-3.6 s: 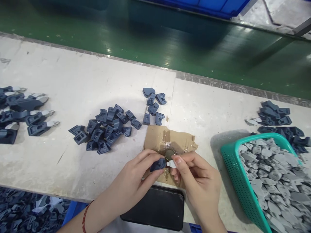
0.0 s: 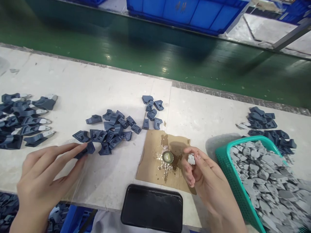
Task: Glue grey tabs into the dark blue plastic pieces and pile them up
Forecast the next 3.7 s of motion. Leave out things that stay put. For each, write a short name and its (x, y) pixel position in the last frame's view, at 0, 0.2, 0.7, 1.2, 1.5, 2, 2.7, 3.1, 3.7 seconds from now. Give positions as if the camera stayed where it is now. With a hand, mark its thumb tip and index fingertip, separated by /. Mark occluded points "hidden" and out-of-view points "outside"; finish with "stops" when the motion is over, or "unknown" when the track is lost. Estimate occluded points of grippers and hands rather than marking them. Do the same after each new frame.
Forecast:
dark blue plastic piece: (89, 148) (91, 155) (152, 168) (153, 164) (150, 162) (152, 167) (149, 175) (152, 176) (154, 179)
grey tab: (191, 159) (193, 159) (181, 158) (172, 160) (174, 160) (181, 163) (178, 168) (166, 172) (164, 176)
left hand: (87, 156)/(87, 147) (96, 158)/(89, 148) (156, 172)/(157, 160) (159, 169)/(158, 161) (154, 160)/(153, 156) (160, 172)/(163, 167) (152, 176)/(158, 174) (157, 177)/(166, 175) (158, 179)/(162, 187)
right hand: (193, 150)/(182, 152) (193, 150)/(183, 157) (183, 159)/(181, 160) (175, 165)/(173, 165) (177, 165)/(175, 165) (186, 162)/(184, 161) (181, 165)/(177, 161) (169, 169)/(164, 168) (169, 175)/(163, 177)

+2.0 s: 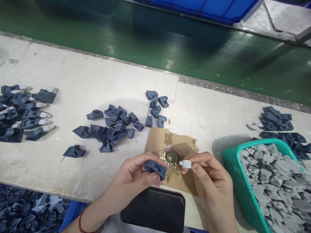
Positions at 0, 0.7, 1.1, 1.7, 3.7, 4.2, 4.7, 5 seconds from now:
dark blue plastic piece: (155, 169) (151, 175) (154, 177) (156, 180) (63, 158) (53, 157) (39, 156) (27, 154)
grey tab: (186, 164) (182, 169) (169, 172) (166, 177) hidden hidden hidden (42, 145)
dark blue plastic piece: (74, 151) (74, 151) (74, 151) (74, 151) (74, 147) (66, 144) (55, 141) (134, 158)
grey tab: hidden hidden hidden hidden hidden (249, 170) (207, 162) (192, 159)
left hand: (163, 175)/(167, 168) (154, 176)/(160, 174) (160, 178)/(169, 176) (161, 180)/(164, 189) (78, 149)/(73, 140) unknown
right hand: (191, 164)/(189, 162) (186, 167)/(182, 162) (173, 171)/(168, 170) (173, 177)/(166, 180) unknown

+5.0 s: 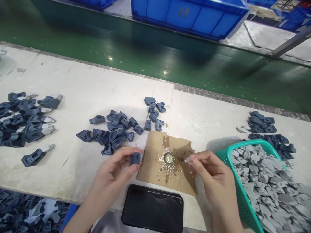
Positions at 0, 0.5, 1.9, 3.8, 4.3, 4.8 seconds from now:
dark blue plastic piece: (136, 159) (155, 166) (160, 172) (45, 156) (40, 148) (40, 148)
grey tab: (189, 160) (170, 158) (170, 169) (57, 149) (55, 143) (55, 143)
grey tab: hidden hidden hidden hidden (235, 153) (214, 155)
left hand: (137, 162)/(140, 156) (158, 171)/(163, 164) (162, 176)/(166, 169) (63, 154)/(59, 144) (72, 144)/(63, 132) (85, 143)/(78, 135)
right hand: (190, 158)/(191, 164) (173, 159)/(173, 166) (171, 162)/(177, 180) (229, 157)/(231, 156) (231, 159)/(234, 154) unknown

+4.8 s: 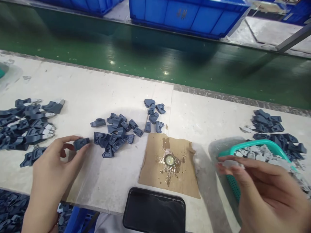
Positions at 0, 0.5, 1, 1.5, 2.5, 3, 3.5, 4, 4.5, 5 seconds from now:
dark blue plastic piece: (82, 143) (119, 161) (153, 163) (153, 169) (152, 168) (153, 169) (157, 173) (157, 174) (157, 174) (158, 178)
grey tab: (216, 156) (188, 159) (184, 157) (182, 160) (171, 159) (171, 160) (170, 171) (168, 172) (166, 171) (166, 175)
left hand: (86, 146)/(79, 138) (122, 163)/(121, 156) (152, 167)/(161, 160) (158, 172)/(166, 164) (155, 172)/(159, 167) (156, 173)/(162, 164) (159, 176)/(167, 167) (160, 178)/(167, 168) (160, 177)/(167, 168) (162, 181)/(169, 180)

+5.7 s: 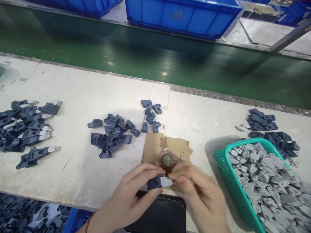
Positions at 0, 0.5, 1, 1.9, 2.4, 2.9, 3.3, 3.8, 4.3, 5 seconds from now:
dark blue plastic piece: (154, 183) hidden hidden (38, 146) stops
grey tab: (166, 182) hidden hidden (52, 139) stops
dark blue plastic piece: (102, 142) (102, 142) (102, 142) (102, 142) (103, 143) (96, 154) (142, 168) (152, 172) stops
grey tab: hidden hidden hidden hidden (239, 151) (215, 154) (180, 158) (172, 162) (175, 163) (162, 168)
right hand: (178, 174)/(175, 184) (234, 155)/(232, 151) (235, 155)/(236, 150) (235, 151)/(237, 155) (235, 151)/(239, 155) (211, 164)/(213, 149) (183, 160)/(176, 155) (174, 167)/(170, 163) (176, 166)/(174, 165) (164, 172)/(164, 170)

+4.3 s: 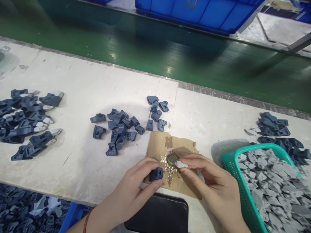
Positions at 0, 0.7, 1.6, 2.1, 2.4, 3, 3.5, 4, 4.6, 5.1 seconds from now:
dark blue plastic piece: (156, 174) (155, 174) (157, 181) (155, 190) (105, 184) (58, 145) (54, 146) stops
grey tab: (181, 165) (168, 171) (169, 179) (168, 192) (115, 192) (67, 143) stops
dark blue plastic piece: (98, 118) (98, 118) (98, 118) (98, 118) (98, 118) (98, 118) (101, 121) (107, 136) (146, 170) (158, 175)
grey tab: hidden hidden hidden hidden hidden hidden hidden (214, 164) (180, 161) (176, 162)
dark blue plastic piece: (99, 132) (99, 132) (99, 132) (99, 132) (99, 132) (99, 132) (99, 132) (98, 145) (108, 147) (108, 147)
left hand: (161, 179)/(167, 172) (161, 177)/(166, 174) (164, 183)/(166, 184) (165, 196)/(168, 190) (127, 189)/(120, 182) (81, 137)/(75, 132) (105, 123)/(104, 116) (111, 137)/(109, 134) (147, 175)/(152, 166) (159, 182)/(166, 172)
right hand: (181, 168)/(179, 167) (169, 174)/(170, 172) (170, 180)/(169, 186) (171, 198)/(166, 198) unknown

